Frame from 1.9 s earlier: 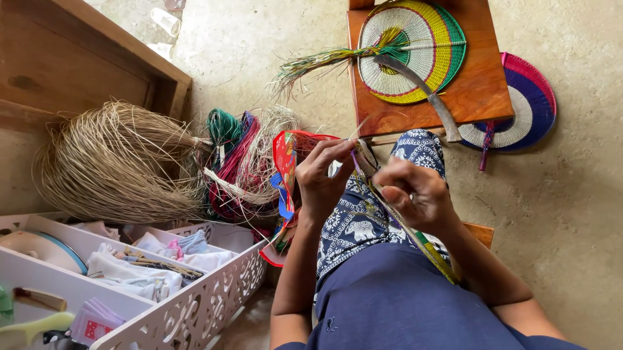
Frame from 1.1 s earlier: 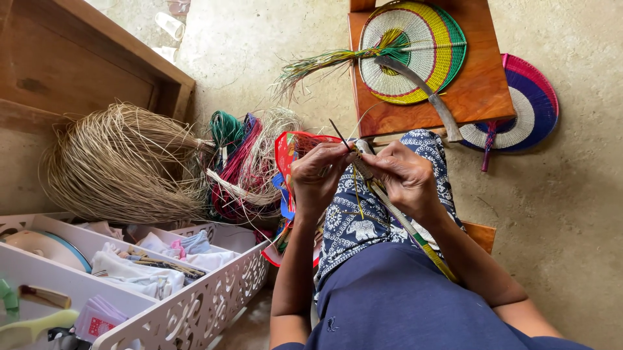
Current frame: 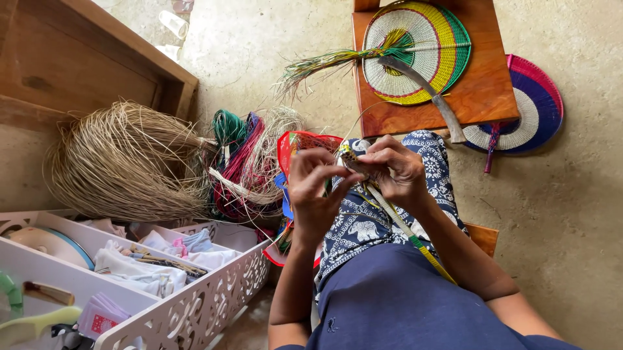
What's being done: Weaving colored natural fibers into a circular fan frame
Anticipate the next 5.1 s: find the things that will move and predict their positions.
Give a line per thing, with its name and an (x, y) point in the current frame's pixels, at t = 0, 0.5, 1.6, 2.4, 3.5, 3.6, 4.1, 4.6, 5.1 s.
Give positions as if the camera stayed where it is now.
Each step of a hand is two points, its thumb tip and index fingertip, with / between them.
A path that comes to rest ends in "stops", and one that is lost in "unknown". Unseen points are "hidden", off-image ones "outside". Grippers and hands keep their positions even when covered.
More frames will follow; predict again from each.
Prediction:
woven fan with yellow rim and purple center: (392, 213) (394, 213) (411, 216) (421, 204) (423, 199) (423, 199) (418, 203) (416, 206) (415, 209)
left hand: (360, 173)/(352, 172) (343, 160)/(337, 164) (378, 154)/(374, 154) (410, 134)/(417, 109) (419, 119)/(428, 106) (418, 119)/(424, 108) (395, 114)/(405, 110) (400, 137)/(402, 150) (396, 140)/(392, 149)
right hand: (361, 162)/(360, 160) (362, 160)/(360, 162) (375, 162)/(379, 172) (449, 149)/(431, 141) (428, 127)/(422, 121) (425, 130)/(423, 123) (408, 135)/(409, 136) (400, 143)/(403, 144) (396, 143)/(397, 145)

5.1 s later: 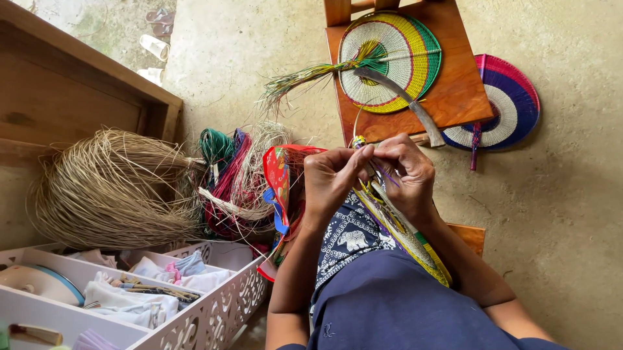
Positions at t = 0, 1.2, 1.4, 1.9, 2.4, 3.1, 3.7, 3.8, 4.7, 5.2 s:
left hand: (369, 151)/(367, 159) (350, 148)/(345, 149) (348, 147)/(345, 150) (358, 149)/(350, 150) (363, 149)/(356, 149) (362, 148)/(357, 146) (365, 148)/(363, 146) (365, 149)/(364, 147) (373, 157)/(366, 161) (372, 151)/(374, 138)
right hand: (370, 154)/(371, 155) (369, 151)/(370, 153) (367, 155)/(367, 154) (372, 155)/(371, 153) (373, 156)/(376, 156) (376, 151)/(375, 155) (373, 157)/(376, 157) (373, 156)/(377, 157) (370, 164)/(382, 160) (383, 182)/(386, 181)

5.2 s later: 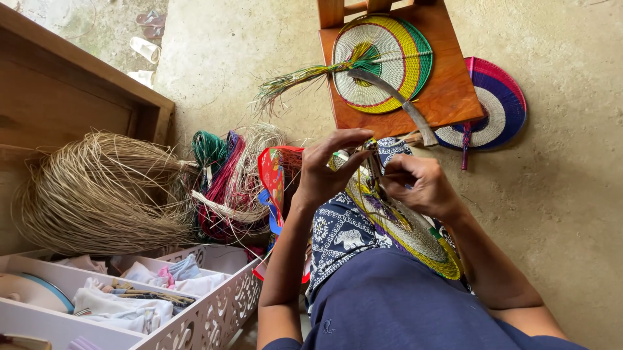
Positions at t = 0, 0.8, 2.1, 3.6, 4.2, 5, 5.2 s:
left hand: (369, 149)/(370, 136) (373, 146)/(373, 138) (365, 149)/(373, 148) (358, 152)/(353, 157) (365, 155)/(360, 158) (372, 159)/(375, 149) (383, 165)/(382, 144)
right hand: (380, 180)/(383, 179) (389, 159)/(380, 148) (376, 152)/(377, 152) (371, 157)/(371, 158) (369, 163)/(375, 154) (377, 177)/(381, 181) (382, 184)/(386, 188)

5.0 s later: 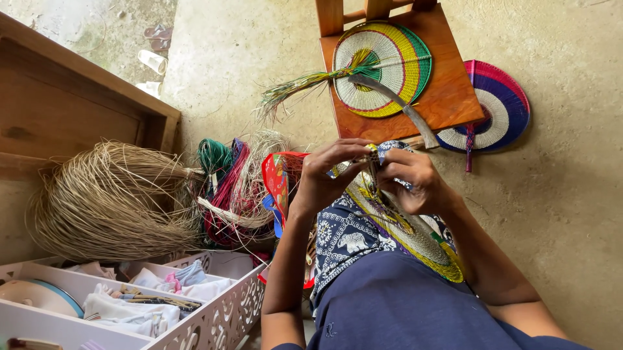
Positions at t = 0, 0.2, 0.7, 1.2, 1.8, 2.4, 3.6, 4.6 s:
left hand: (368, 161)/(370, 151) (379, 167)/(378, 146) (377, 153)/(375, 152) (377, 151)/(375, 152) (372, 150)/(371, 146) (372, 185)/(371, 179) (357, 158)/(350, 161) (356, 157)/(350, 159)
right hand: (374, 179)/(378, 183) (378, 186)/(382, 189) (397, 165)/(387, 155) (392, 165)/(382, 158) (382, 158)/(383, 159) (370, 160)/(373, 160) (367, 160)/(366, 159) (360, 167)/(368, 161)

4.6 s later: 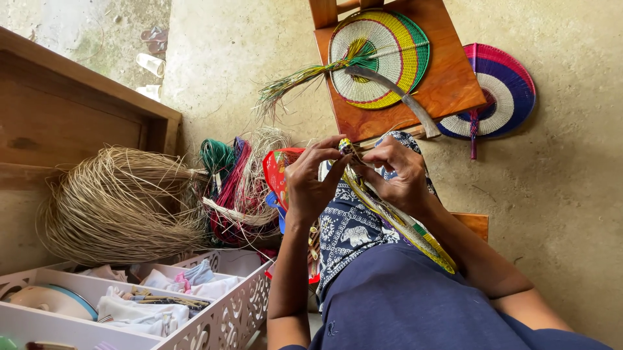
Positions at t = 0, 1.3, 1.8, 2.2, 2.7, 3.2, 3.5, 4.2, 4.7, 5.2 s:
woven fan with yellow rim and purple center: (393, 213) (387, 212) (386, 212) (378, 213) (375, 213) (373, 213) (374, 213) (363, 193) (349, 174) (369, 193)
left hand: (349, 154)/(342, 157) (354, 154)/(355, 130) (372, 156)/(369, 126) (350, 157)/(345, 135) (340, 167)/(329, 142) (335, 166)/(326, 144) (335, 169)/(326, 144) (325, 172)/(310, 163) (332, 149)/(330, 131) (349, 150)/(347, 124)
right hand: (354, 164)/(361, 158) (376, 180)/(383, 185) (392, 170)/(399, 174) (380, 153)/(374, 157) (354, 171)/(360, 173) (355, 156)/(352, 161) (350, 168)/(351, 164) (349, 171)/(357, 155) (371, 190)/(374, 175) (399, 151)/(393, 150)

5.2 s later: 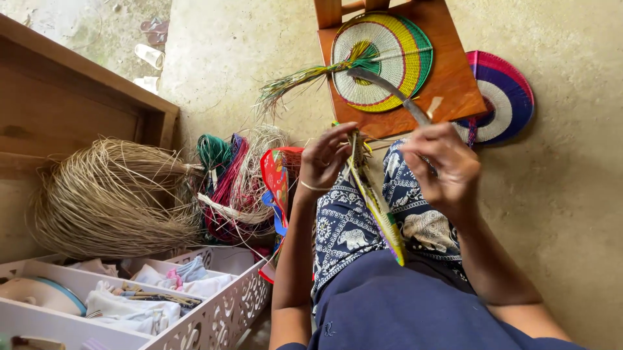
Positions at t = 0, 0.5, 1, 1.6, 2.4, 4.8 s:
woven fan with yellow rim and purple center: (371, 194) (371, 199) (369, 197) (375, 198) (370, 200) (379, 205)
left hand: (352, 151)/(352, 125) (349, 152)/(351, 140) (352, 152)/(354, 147) (364, 163)/(363, 154) (354, 149)/(357, 144) (347, 137)/(346, 134)
right hand: (403, 153)/(398, 151) (365, 162)/(357, 160) (363, 163)/(365, 169) (375, 142)/(358, 144) (342, 170)/(347, 177) unknown

